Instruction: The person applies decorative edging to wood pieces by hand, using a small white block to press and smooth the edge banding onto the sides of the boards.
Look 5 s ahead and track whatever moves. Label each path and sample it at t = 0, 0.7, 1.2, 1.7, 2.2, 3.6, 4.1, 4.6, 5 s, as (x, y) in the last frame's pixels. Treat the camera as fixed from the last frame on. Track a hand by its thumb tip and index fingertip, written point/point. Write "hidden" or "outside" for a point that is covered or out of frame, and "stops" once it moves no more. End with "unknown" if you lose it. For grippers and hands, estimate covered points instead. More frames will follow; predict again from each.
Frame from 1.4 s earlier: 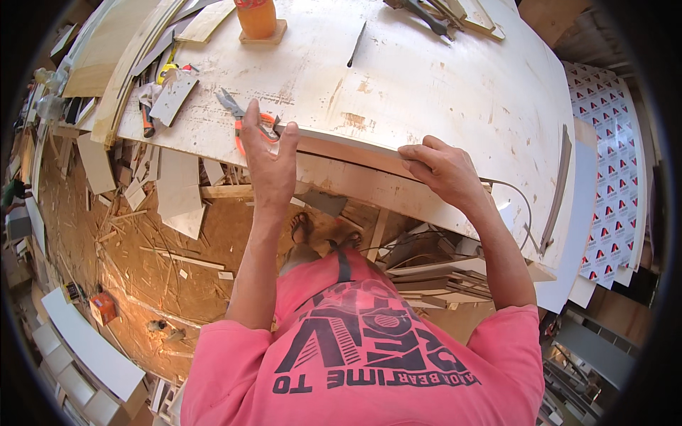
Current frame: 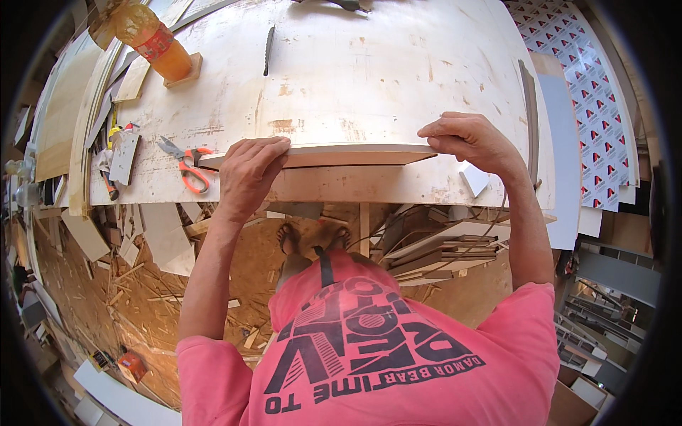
narrow white laminated board: (336, 155) (333, 156) (312, 158) (374, 156) (360, 157) (316, 161) (346, 154) (338, 160) (337, 158)
long thin edge banding strip: (501, 211) (513, 173) (521, 176) (525, 176) (525, 173) (577, 220) (556, 153) (523, 94) (494, 57)
left hand: (284, 156)/(285, 145) (277, 158)/(281, 144) (383, 160)/(387, 146) (383, 159)/(384, 149) (384, 162)/(385, 152) (380, 156)/(378, 137) (342, 157)/(339, 144) (334, 168)/(338, 152) (328, 165)/(330, 149)
right hand: (432, 144)/(420, 136) (418, 146)/(418, 134) (416, 148)/(420, 141) (447, 164)/(447, 159) (444, 161)/(443, 161) (618, 152)/(609, 138) unknown

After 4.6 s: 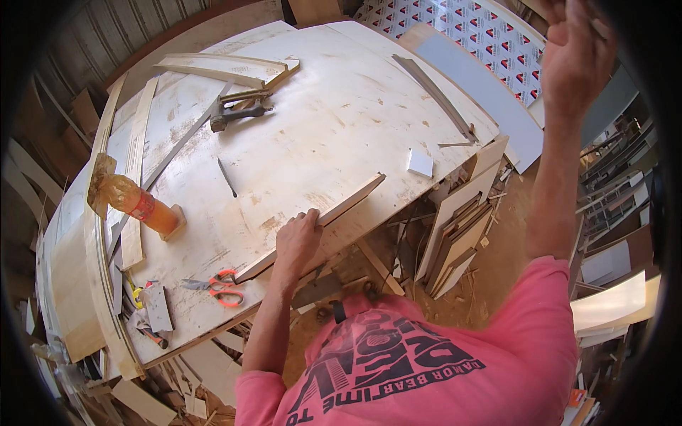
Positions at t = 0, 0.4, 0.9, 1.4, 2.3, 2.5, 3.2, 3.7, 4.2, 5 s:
narrow white laminated board: (318, 222) (316, 220) (316, 224) (316, 222) (317, 219) (320, 219) (294, 235) (283, 244) (264, 253) (307, 220)
long thin edge banding strip: (389, 87) (357, 80) (366, 106) stops
small white block: (420, 163) (420, 163) (418, 159) (412, 143) (383, 168) (387, 169) (344, 195) (346, 198) (266, 249) (249, 256)
left hand: (318, 228)/(314, 217) (313, 228)/(307, 218) (312, 235)/(305, 223) (312, 232)/(305, 223) (315, 228)/(307, 219) (317, 229)/(309, 220) (316, 219)/(309, 204) (214, 263)/(231, 250) (221, 250)/(249, 249) (214, 255)/(244, 247)

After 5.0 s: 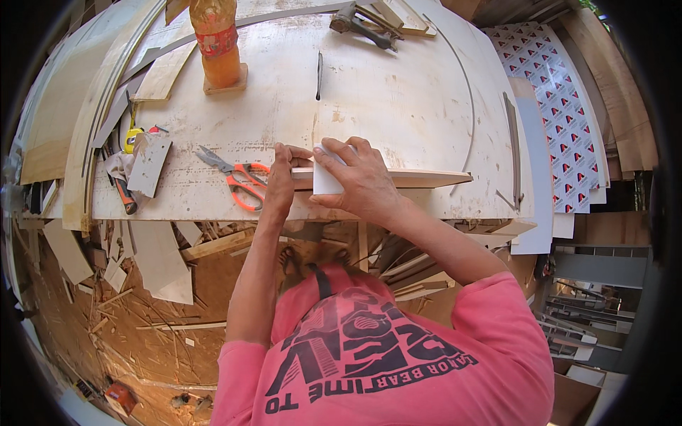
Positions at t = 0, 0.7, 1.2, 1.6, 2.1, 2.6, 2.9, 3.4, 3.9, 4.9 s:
narrow white laminated board: (399, 179) (370, 177) (343, 179) (372, 203) (444, 284) (431, 335) (421, 320) (415, 306) (399, 286) hidden
small white block: (327, 174) (493, 179) (486, 193) stops
left hand: (276, 144)/(308, 157) (245, 152)/(278, 153) (229, 170)/(251, 164) (261, 202)/(257, 171) (433, 201)/(432, 183) (418, 197)/(416, 181) (413, 193)/(406, 177) (410, 194)/(405, 178) (412, 210)/(413, 191) (282, 207)/(273, 185)
right hand: (319, 201)/(318, 152) (478, 184)/(495, 165) (463, 178)/(464, 169) (441, 199)/(433, 186) (478, 328)/(475, 318) (437, 341)/(438, 346) (427, 328)/(428, 332) (419, 308)/(419, 312) (393, 299)/(391, 297) (392, 245)/(391, 235)

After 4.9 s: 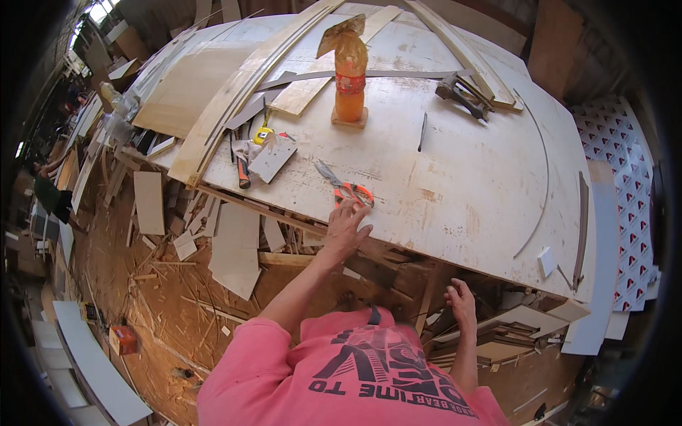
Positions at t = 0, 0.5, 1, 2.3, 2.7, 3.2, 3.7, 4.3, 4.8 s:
large plywood panel: (192, 91) (192, 91) (192, 91) (192, 91) (192, 91) (185, 104) (187, 79) (182, 71) (167, 79)
left hand: (366, 228)/(364, 209) (351, 212)/(356, 197) (270, 233)/(260, 221) (173, 247)/(176, 242) (159, 148)/(163, 149) (163, 139)/(165, 141) (157, 94)/(161, 95) (158, 78)/(165, 79) (126, 104)/(135, 100)
right hand: (450, 288)/(452, 281) (510, 249)/(513, 242) (446, 219)/(446, 208) (408, 203)/(417, 192) (288, 186)/(291, 177) (289, 190)/(298, 180) (283, 189)/(293, 182) (276, 181)/(290, 177) (272, 209)/(282, 199)

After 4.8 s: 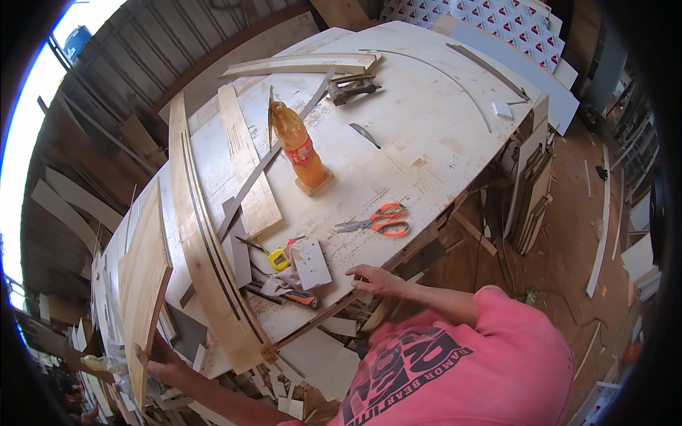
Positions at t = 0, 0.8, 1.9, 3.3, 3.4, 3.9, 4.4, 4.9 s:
long thin edge banding strip: (450, 76) (450, 76) (450, 76) (450, 76) (465, 60) (536, 53) (540, 68) (403, 99)
large plywood panel: (142, 288) (218, 323) (499, 146) (471, 114) (476, 112) (462, 132) (454, 132) (454, 132)
left hand: (134, 342)/(136, 331) outside (549, 182)/(526, 176) (521, 116)/(507, 121) (521, 127)/(514, 133) (516, 162)/(516, 169) (526, 186)/(516, 190) (478, 173)/(444, 156)
right hand: (353, 285)/(348, 273) (514, 199)/(426, 231) (549, 142)/(541, 147) (483, 111)/(481, 106) (505, 107)/(499, 102) (559, 104)/(555, 97) (550, 92)/(546, 80) (491, 178)/(485, 166)

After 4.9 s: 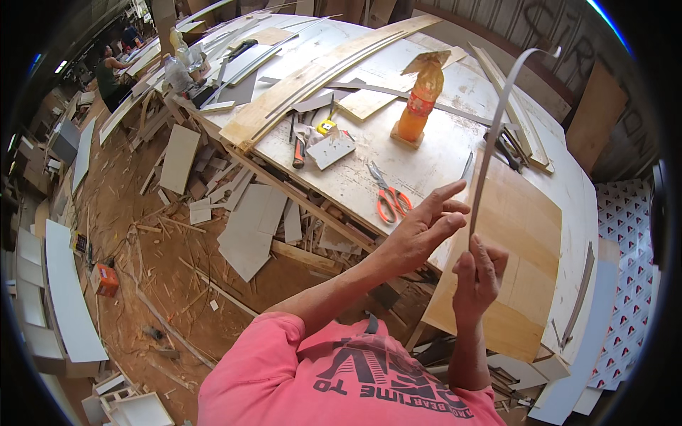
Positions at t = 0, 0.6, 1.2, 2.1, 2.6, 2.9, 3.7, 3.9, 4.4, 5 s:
long thin edge banding strip: (492, 133) (281, 81) hidden hidden hidden hidden hidden hidden hidden hidden
large plywood panel: (511, 256) (511, 256) (497, 266) (490, 267) (486, 263) (495, 263) (501, 263) (503, 256) (507, 276) (496, 272)
left hand: (456, 218)/(460, 184) (260, 134)/(263, 124) (247, 142)/(241, 131) (387, 251)/(389, 247) (389, 265)/(390, 258) (416, 286)/(417, 279) (424, 263)/(424, 258) (430, 262)/(428, 258) (409, 295)/(411, 289) (408, 282)/(409, 280)
right hand: (463, 259)/(471, 239) (361, 233)/(369, 219) (481, 353)/(479, 359) (519, 330)/(522, 325) (540, 322)/(550, 318) (529, 334)/(533, 332) (522, 347)/(524, 345) (532, 335)/(533, 333) (527, 350)/(530, 346) (556, 346)/(567, 341)

